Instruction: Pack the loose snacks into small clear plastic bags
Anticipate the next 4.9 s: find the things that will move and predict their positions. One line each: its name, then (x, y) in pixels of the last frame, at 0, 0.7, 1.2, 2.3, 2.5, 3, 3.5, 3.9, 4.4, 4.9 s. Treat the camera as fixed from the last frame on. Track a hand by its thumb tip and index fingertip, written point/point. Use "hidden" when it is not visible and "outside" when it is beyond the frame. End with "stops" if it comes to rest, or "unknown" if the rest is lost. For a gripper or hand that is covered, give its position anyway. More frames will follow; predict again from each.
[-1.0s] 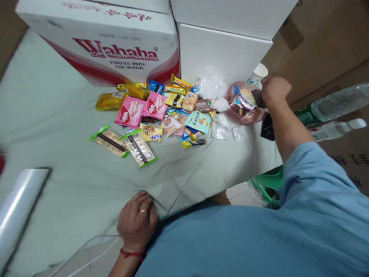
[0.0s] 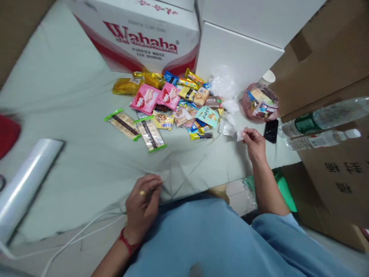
clear plastic wrap sheet: (240, 135) (186, 153) (171, 159) (183, 170) (190, 160) (186, 160) (190, 160) (193, 157) (179, 162) (169, 157)
left hand: (159, 185)/(164, 182) (172, 163)/(170, 163) (157, 159)/(150, 161) (183, 165)/(179, 160) (174, 163)/(172, 161) (159, 182)/(166, 173) (155, 169)/(157, 172) (188, 178)/(189, 180) (168, 167)/(168, 171) (150, 166)/(150, 168)
right hand: (241, 133)/(242, 132) (193, 157)/(198, 154) (196, 158)/(194, 156) (186, 152)/(187, 150) (202, 144)/(203, 141) (216, 155)/(213, 160) (218, 157)/(214, 161) (217, 155)/(214, 159) (193, 163)/(191, 154) (193, 223)/(188, 224)

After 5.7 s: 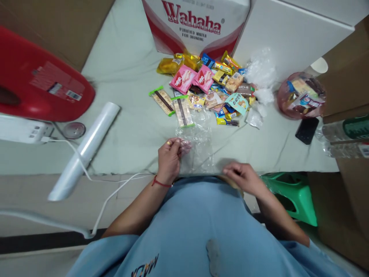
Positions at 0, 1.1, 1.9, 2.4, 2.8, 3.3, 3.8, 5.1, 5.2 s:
clear plastic wrap sheet: (197, 142) (200, 156) (205, 149) (212, 145) (210, 150) (206, 152) stops
green-edged cracker packet: (183, 112) (183, 112) (183, 112) (183, 112) (183, 112) (177, 107) hidden (202, 142) (202, 143)
green-edged cracker packet: (163, 101) (163, 101) (163, 101) (163, 101) (163, 101) (163, 101) (152, 92) hidden hidden
left hand: (182, 139)/(180, 141) (173, 151)/(174, 145) (170, 130)/(174, 138) (189, 149)/(192, 138) (189, 155)/(187, 137) (188, 157)/(187, 140) (188, 158)/(187, 142) (185, 153)/(180, 134) (182, 152)/(178, 133)
right hand: (224, 172)/(225, 177) (232, 150)/(231, 147) (232, 126)/(232, 131) (235, 132)/(238, 114) (248, 150)/(242, 147) (174, 114)/(181, 107) (155, 106)/(160, 98) (209, 147)/(202, 137) (210, 151)/(204, 135)

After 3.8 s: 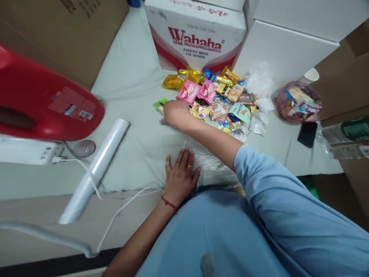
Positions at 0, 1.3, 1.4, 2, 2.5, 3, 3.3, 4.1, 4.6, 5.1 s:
clear plastic wrap sheet: (212, 163) (212, 163) (212, 163) (210, 164) (213, 158) (212, 154) (211, 146) (210, 146) (212, 145) (204, 147)
left hand: (198, 168)/(196, 153) (194, 163)/(188, 145) (191, 163)/(186, 144) (178, 159)/(181, 149) (190, 145)/(189, 149) (194, 157)/(194, 144) (188, 147)/(189, 150) (179, 145)/(171, 130) (200, 150)/(209, 143) (169, 140)/(175, 135)
right hand: (163, 120)/(167, 111) (217, 156)/(209, 147) (219, 160)/(211, 145) (241, 177)/(236, 177) (246, 170)/(239, 171) (242, 145)/(238, 146) (240, 142)/(238, 144) (212, 126)/(207, 120) (214, 128)/(211, 129) (211, 158)/(209, 160)

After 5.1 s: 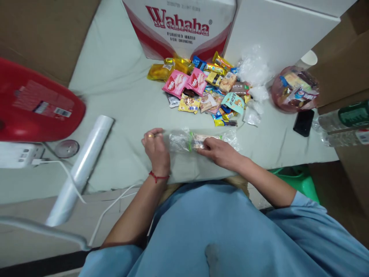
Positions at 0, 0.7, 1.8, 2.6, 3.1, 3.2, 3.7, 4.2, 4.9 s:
clear plastic wrap sheet: (197, 142) (214, 140) (200, 141) (207, 141) (213, 126) (216, 126) (311, 85) (308, 80) (305, 72)
green-edged cracker packet: (203, 142) (204, 140) (199, 141) (206, 142) (210, 126) (214, 127) (309, 86) (308, 80) (305, 72)
left hand: (157, 136)/(164, 130) (204, 146)/(207, 143) (190, 158)/(200, 147) (206, 156)/(213, 144) (212, 128)/(209, 123) (217, 130)/(214, 122) (211, 136)/(210, 129) (186, 151)/(180, 147) (206, 149)/(199, 153)
right hand: (203, 152)/(201, 154) (208, 155)/(201, 158) (204, 139)/(198, 139) (222, 149)/(212, 145) (219, 134)/(214, 120) (217, 137)/(214, 127) (301, 92)/(300, 93) unknown

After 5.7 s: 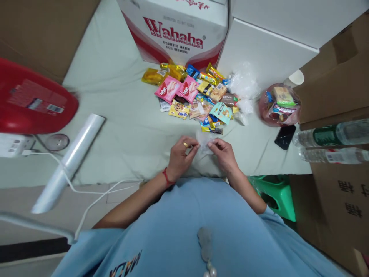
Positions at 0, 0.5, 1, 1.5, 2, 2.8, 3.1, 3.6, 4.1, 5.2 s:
clear plastic wrap sheet: (204, 143) (202, 139) (199, 145) (197, 142) (201, 149) (201, 142) (198, 142) (190, 137) (196, 152) (196, 150)
left hand: (199, 144)/(198, 147) (189, 135)/(188, 144) (201, 144)/(195, 146) (196, 149)/(188, 151) (183, 148)/(176, 150) (159, 146)/(150, 144) (167, 143)/(171, 137) (169, 135)/(176, 131) (180, 150)/(178, 137) (171, 156)/(175, 144)
right hand: (209, 143)/(210, 146) (207, 148)/(206, 148) (200, 149)/(200, 148) (196, 145)/(200, 147) (220, 132)/(220, 137) (229, 134)/(230, 133) (221, 130)/(219, 125) (196, 125)/(193, 127) (221, 186)/(214, 185) (183, 85)/(185, 83)

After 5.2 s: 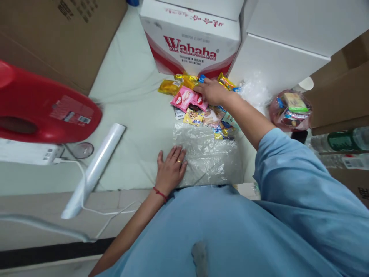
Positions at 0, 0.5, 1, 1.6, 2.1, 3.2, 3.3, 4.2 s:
clear plastic wrap sheet: (208, 155) (208, 155) (208, 155) (208, 155) (208, 155) (203, 159) (203, 154) (196, 148)
pink wafer packet: (199, 100) hidden hidden (203, 153) (204, 154) (203, 154) (203, 154) (196, 151)
pink wafer packet: (183, 99) hidden hidden (202, 156) (203, 157) (203, 156) (203, 156) (195, 154)
left hand: (186, 163)/(189, 151) (184, 162)/(188, 150) (184, 162)/(187, 150) (185, 163)/(186, 150) (182, 167)/(185, 153) (176, 174)/(181, 171) (176, 165)/(180, 162) (170, 154)/(172, 148)

